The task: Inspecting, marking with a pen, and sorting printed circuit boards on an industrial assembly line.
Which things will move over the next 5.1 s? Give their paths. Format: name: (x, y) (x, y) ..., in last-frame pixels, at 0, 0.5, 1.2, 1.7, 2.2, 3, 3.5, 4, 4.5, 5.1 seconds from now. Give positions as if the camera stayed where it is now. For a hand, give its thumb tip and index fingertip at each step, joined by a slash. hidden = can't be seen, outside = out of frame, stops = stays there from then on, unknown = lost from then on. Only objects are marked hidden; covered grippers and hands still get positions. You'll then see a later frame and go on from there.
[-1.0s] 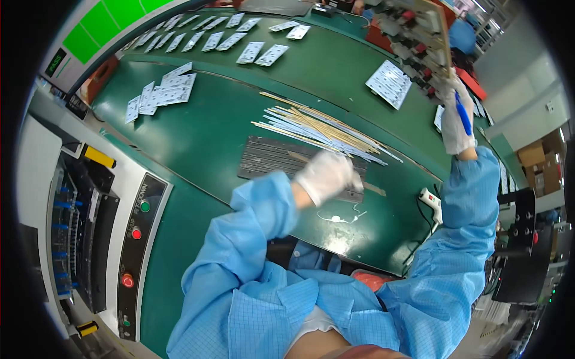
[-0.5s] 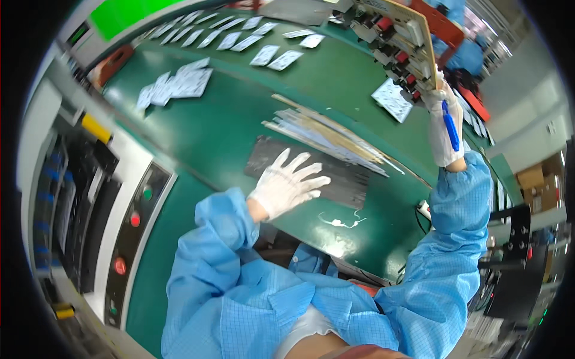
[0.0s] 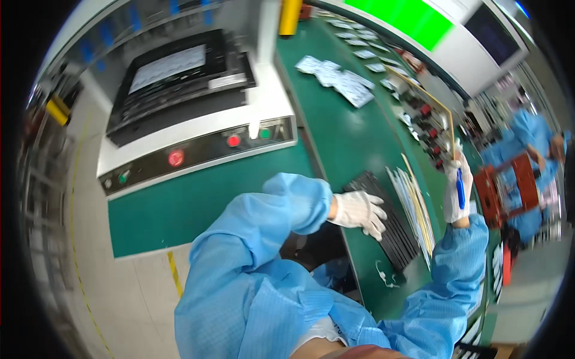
four-section circuit board panel: (426, 121) (347, 98) (205, 62) (167, 71) (168, 74) (170, 71) (173, 70) (173, 70) hidden hidden
four-section circuit board panel: (168, 68) (168, 68) (142, 137) (206, 196) (202, 194) (202, 194) (202, 194) (202, 194) (202, 194) (211, 155)
blue marker pen: (460, 189) (393, 162) (251, 97) (188, 65) (185, 57) (180, 78) (278, 122) (271, 168) (216, 202) (233, 208)
left hand: (364, 229)/(377, 237) (183, 81)/(185, 63) (114, 154)/(121, 137) (214, 217)/(214, 203) (134, 177)/(133, 169) (130, 178)/(129, 169) (126, 188)/(124, 180) (148, 178)/(148, 176) (194, 229)/(193, 222) (167, 215)/(168, 205)
right hand: (447, 157)/(443, 152) (376, 131)/(377, 124) (237, 79)/(239, 64) (177, 63)/(196, 51) (183, 40)/(194, 39) (167, 73)/(178, 71) (263, 86)/(258, 88) (260, 139)/(260, 129) (200, 191)/(202, 171) (229, 180)/(223, 168)

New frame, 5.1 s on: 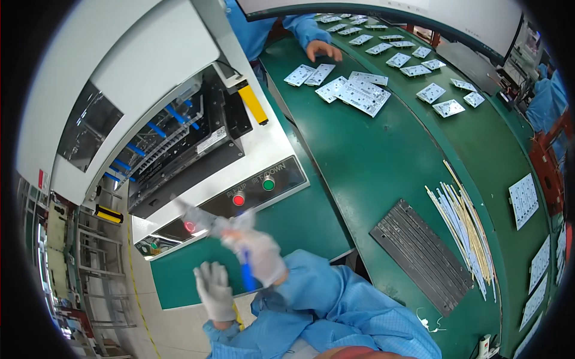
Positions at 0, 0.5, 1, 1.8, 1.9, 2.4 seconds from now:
four-section circuit board panel: (216, 221) (386, 193) (420, 187) (416, 185) stops
blue marker pen: (247, 270) (411, 275) (439, 268) (446, 238) (440, 232) (455, 232)
left hand: (196, 276)/(198, 264) (352, 219)/(330, 163) (378, 141)/(405, 149) stops
right hand: (238, 244)/(230, 232) (423, 238)/(416, 210) (436, 240)/(437, 245) (443, 210)/(439, 218) (436, 209)/(439, 213) (458, 211)/(455, 217)

